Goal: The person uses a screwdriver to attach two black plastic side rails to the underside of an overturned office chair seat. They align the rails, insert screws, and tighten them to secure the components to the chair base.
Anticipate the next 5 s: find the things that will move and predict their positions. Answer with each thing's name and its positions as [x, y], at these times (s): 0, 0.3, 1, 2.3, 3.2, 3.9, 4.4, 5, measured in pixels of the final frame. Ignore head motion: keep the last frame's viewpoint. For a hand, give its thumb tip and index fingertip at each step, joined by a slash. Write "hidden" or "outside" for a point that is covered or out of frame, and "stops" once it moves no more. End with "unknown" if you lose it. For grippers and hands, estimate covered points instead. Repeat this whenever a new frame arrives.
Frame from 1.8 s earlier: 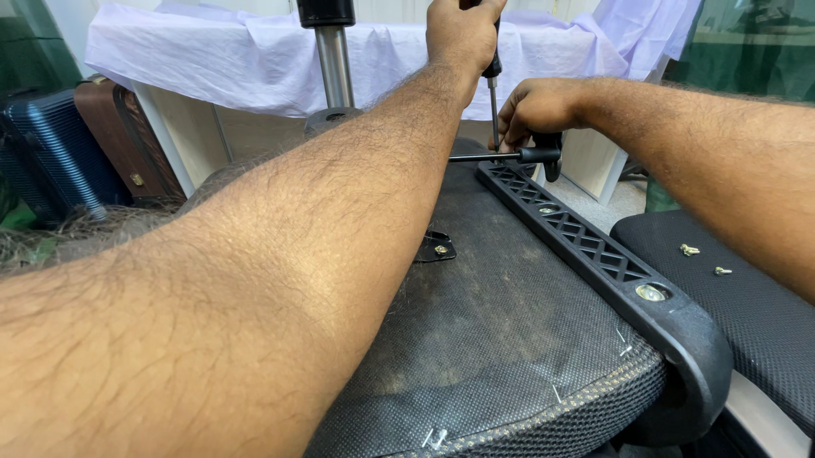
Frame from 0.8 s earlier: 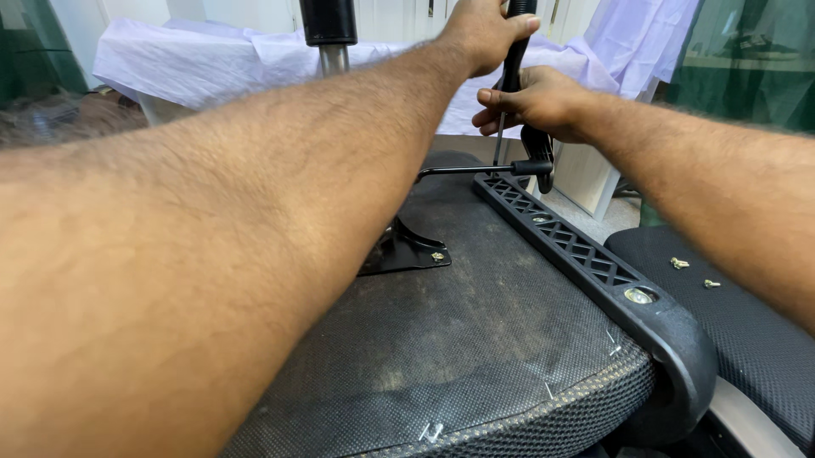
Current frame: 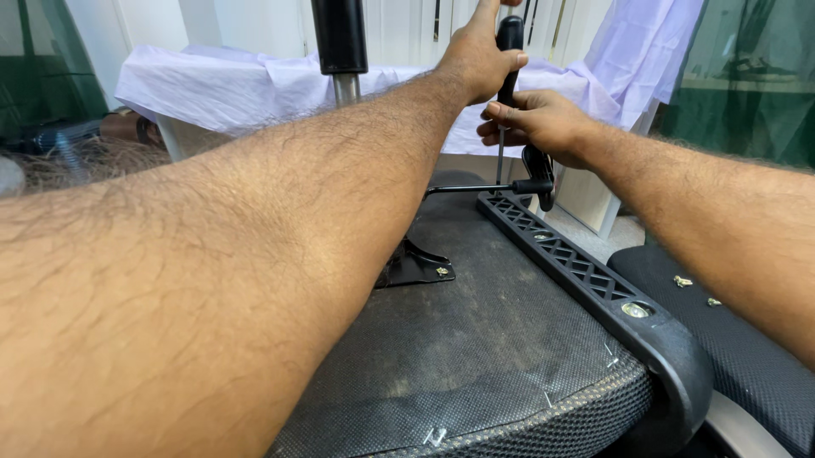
black-handled screwdriver: [507, 92] [506, 88] [515, 87] [497, 95] [502, 96] [490, 98] stops
left hand: [521, 54]/[510, 4] [517, 45]/[528, 9] [530, 40]/[538, 11] [511, 53]/[507, 13] [524, 50]/[520, 19] [516, 66]/[497, 11] [500, 59]/[494, 20] [501, 51]/[489, 22]
right hand: [495, 101]/[485, 113] [502, 101]/[489, 103] [512, 92]/[491, 99] [499, 92]/[479, 96] [492, 109]/[484, 107] [490, 112]/[482, 105] [485, 114]/[473, 111] [490, 116]/[473, 110]

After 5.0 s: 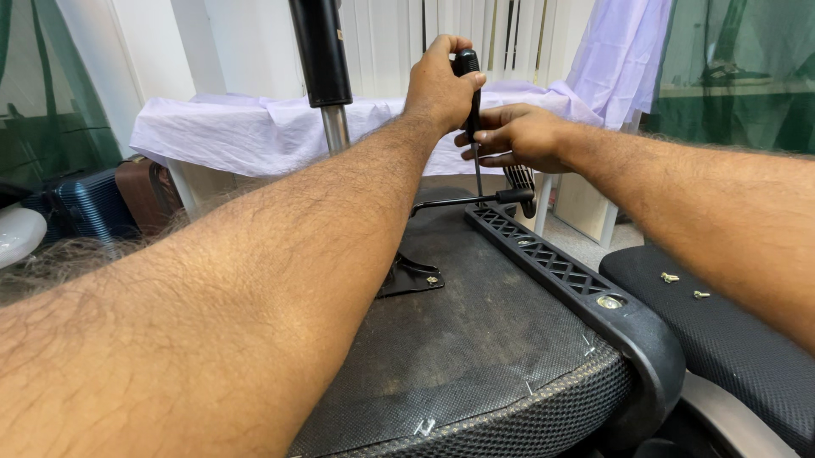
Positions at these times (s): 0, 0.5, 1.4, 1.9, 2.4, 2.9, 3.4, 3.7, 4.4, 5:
left hand: [481, 72]/[469, 47] [486, 81]/[464, 44] [477, 74]/[470, 46] [481, 72]/[478, 32] [488, 76]/[479, 37] [495, 71]/[479, 50] [488, 61]/[492, 38] [503, 78]/[484, 24] [491, 79]/[483, 38] [484, 101]/[455, 52]
right hand: [476, 130]/[460, 126] [470, 141]/[480, 138] [475, 127]/[461, 124] [468, 131]/[469, 127] [469, 142]/[477, 130] [473, 130]/[470, 122] [476, 114]/[466, 115] [476, 122]/[482, 119] [477, 138]/[478, 130] [476, 122]/[481, 56]

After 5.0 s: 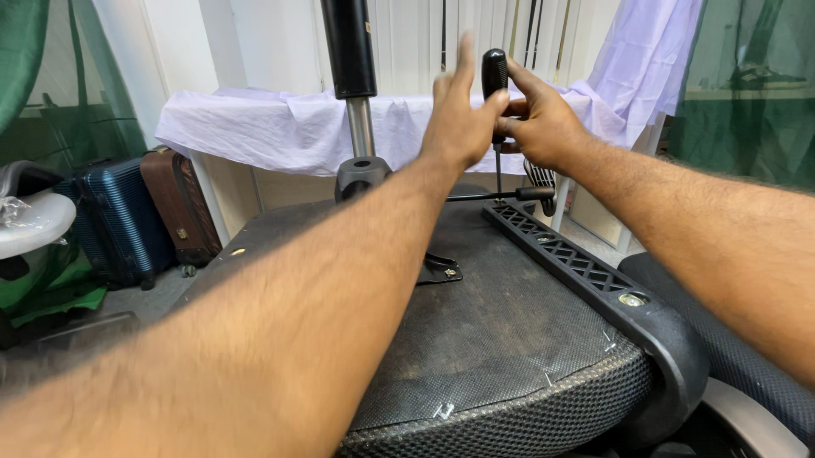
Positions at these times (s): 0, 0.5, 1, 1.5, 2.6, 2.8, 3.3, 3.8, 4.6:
black-handled screwdriver: [497, 114] [508, 111] [515, 108] [503, 120] stops
left hand: [502, 101]/[474, 52] [494, 198]/[474, 218] [512, 94]/[472, 86] [517, 74]/[504, 54] [524, 71]/[500, 51] [514, 70]/[504, 51] [518, 82]/[503, 45] [527, 79]/[511, 43] [527, 79]/[513, 46]
right hand: [493, 122]/[500, 57] [500, 122]/[516, 70] [502, 118]/[504, 114] [498, 121]/[490, 113] [496, 131]/[505, 115] [496, 120]/[491, 102] [501, 117]/[501, 104] [512, 105]/[510, 105] [508, 121]/[509, 106]

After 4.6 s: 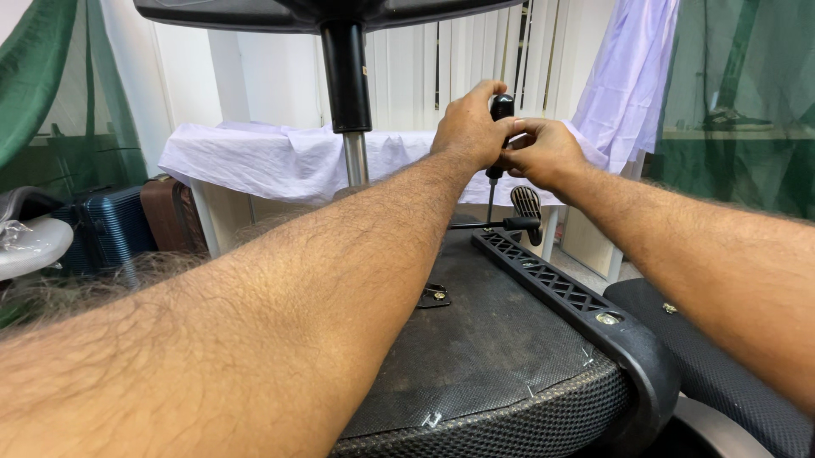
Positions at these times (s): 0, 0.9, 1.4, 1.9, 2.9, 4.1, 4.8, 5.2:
right hand: [499, 155]/[499, 141] [497, 147]/[493, 139] [495, 157]/[491, 144] [492, 152]/[492, 125] [494, 154]/[493, 143] [491, 165]/[491, 153] [486, 157]/[486, 147] [488, 170]/[491, 160]

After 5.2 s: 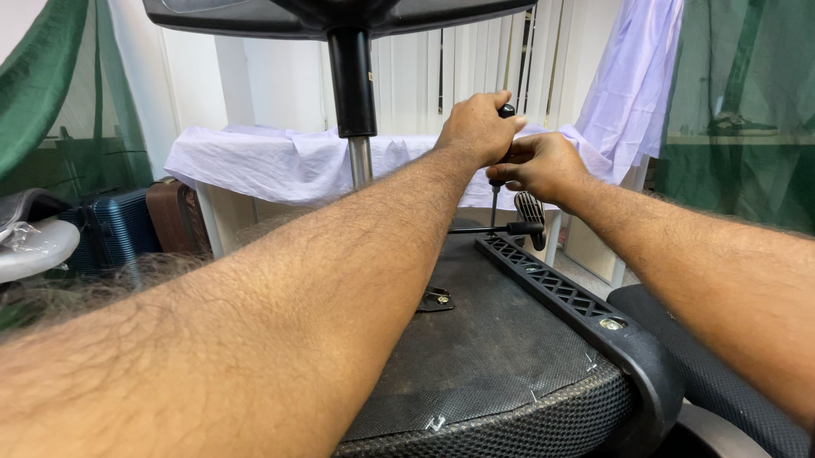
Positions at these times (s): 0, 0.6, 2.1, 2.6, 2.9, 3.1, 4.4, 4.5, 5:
black-handled screwdriver: [499, 164] [499, 168] [492, 165] [491, 173] [491, 166] [490, 168] [559, 112] [557, 112] [496, 194]
left hand: [515, 121]/[503, 102] [513, 118]/[513, 104] [507, 124]/[506, 105] [507, 132]/[497, 121] [509, 122]/[494, 115] [505, 133]/[494, 113] [438, 112]/[422, 76] [358, 122]/[364, 101] [168, 362]/[177, 360]
right hand: [493, 173]/[495, 163] [491, 172]/[493, 159] [494, 171]/[489, 160] [489, 188]/[496, 183] [491, 175]/[483, 174] [489, 182]/[489, 179] [545, 114]/[539, 118] [549, 109]/[538, 118] [485, 217]/[498, 236]

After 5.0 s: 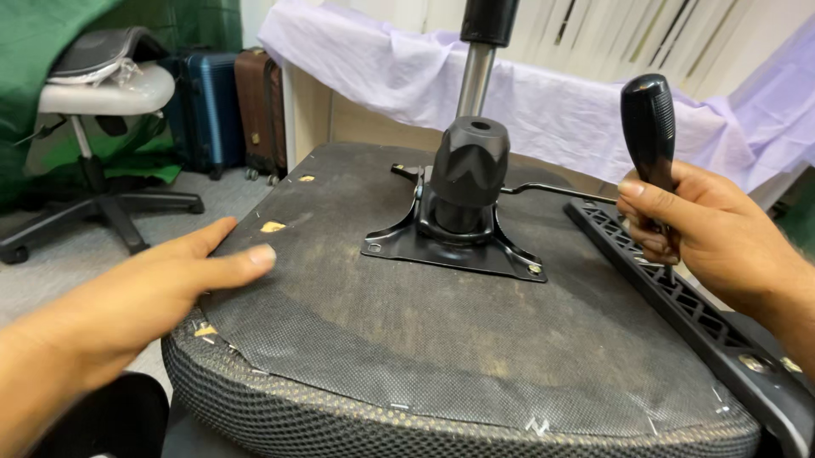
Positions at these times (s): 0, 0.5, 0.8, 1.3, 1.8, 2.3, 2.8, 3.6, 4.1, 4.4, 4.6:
black-handled screwdriver: [653, 165] [540, 289] [548, 300] [572, 314] [602, 318] [581, 279] [583, 290] [578, 279] [573, 288] [573, 296] [572, 300]
black plastic side rail: hidden hidden hidden [219, 319] [219, 319] [219, 319] [219, 319] [201, 340] [207, 335] [216, 302] [186, 286]
left hand: [255, 245]/[257, 245] [262, 263]/[261, 258] [184, 236]/[197, 256] [229, 325]/[226, 333] [244, 409]/[248, 390] [256, 429]/[261, 410] [265, 419]/[270, 402] [212, 434]/[222, 418] [197, 405]/[212, 388] [224, 301]/[216, 288] [205, 220]/[185, 237]
right hand: [626, 189]/[631, 216] [542, 304]/[553, 293] [548, 320]/[563, 309] [577, 339]/[587, 325] [611, 345]/[609, 324] [589, 303]/[585, 287] [588, 314]/[584, 301] [591, 305]/[591, 293] [588, 313]/[595, 301] [588, 321]/[597, 309] [590, 325]/[599, 312]

